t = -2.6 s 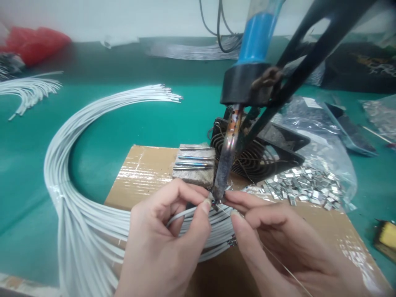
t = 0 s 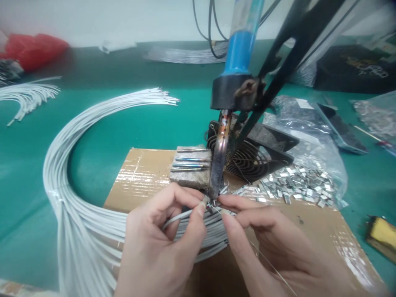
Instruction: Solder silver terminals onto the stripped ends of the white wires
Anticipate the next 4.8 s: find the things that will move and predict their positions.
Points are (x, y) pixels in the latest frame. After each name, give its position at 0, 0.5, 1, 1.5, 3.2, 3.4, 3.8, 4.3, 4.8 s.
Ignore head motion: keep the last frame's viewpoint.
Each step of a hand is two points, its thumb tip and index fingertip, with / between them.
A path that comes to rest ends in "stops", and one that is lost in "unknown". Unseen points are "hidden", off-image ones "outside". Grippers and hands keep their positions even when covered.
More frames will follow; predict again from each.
white wire with silver terminal: (181, 216) (182, 217) (181, 217) (184, 218) outside (202, 266) (199, 271) (204, 285) (204, 285)
thin solder wire: hidden hidden (270, 268) (263, 264) (391, 270) (392, 281) (375, 280) (370, 285) (349, 273)
white wire: hidden hidden hidden hidden (207, 266) (207, 266) (207, 266) (204, 272) (200, 272)
left hand: (205, 206)/(206, 217) (204, 206)/(209, 220) (206, 208)/(207, 220) (207, 208)/(208, 221) (209, 268)/(218, 296) (181, 267)/(195, 276) (172, 259)/(184, 260) (178, 262)/(185, 278) (183, 267)/(190, 270)

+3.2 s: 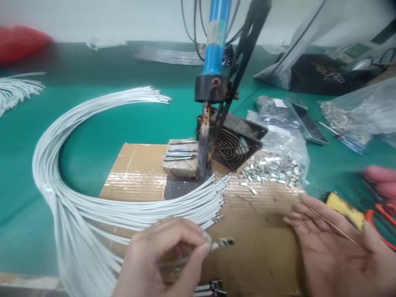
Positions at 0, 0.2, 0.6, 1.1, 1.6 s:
white wire with silver terminal: (183, 261) (192, 238) (190, 245) (194, 254) (194, 254)
thin solder wire: (334, 227) (335, 235) (323, 235) (319, 239) (306, 233)
white wire: (204, 225) (204, 225) (204, 225) (193, 241) (191, 243)
left hand: (197, 238)/(204, 257) (174, 242)/(186, 247) (166, 239)/(177, 238) (171, 240)/(178, 251) (176, 244)/(182, 246)
right hand: (355, 213)/(309, 204) (343, 219)/(311, 215) (329, 213)/(296, 216) (268, 196)/(264, 198) (252, 195)/(254, 199)

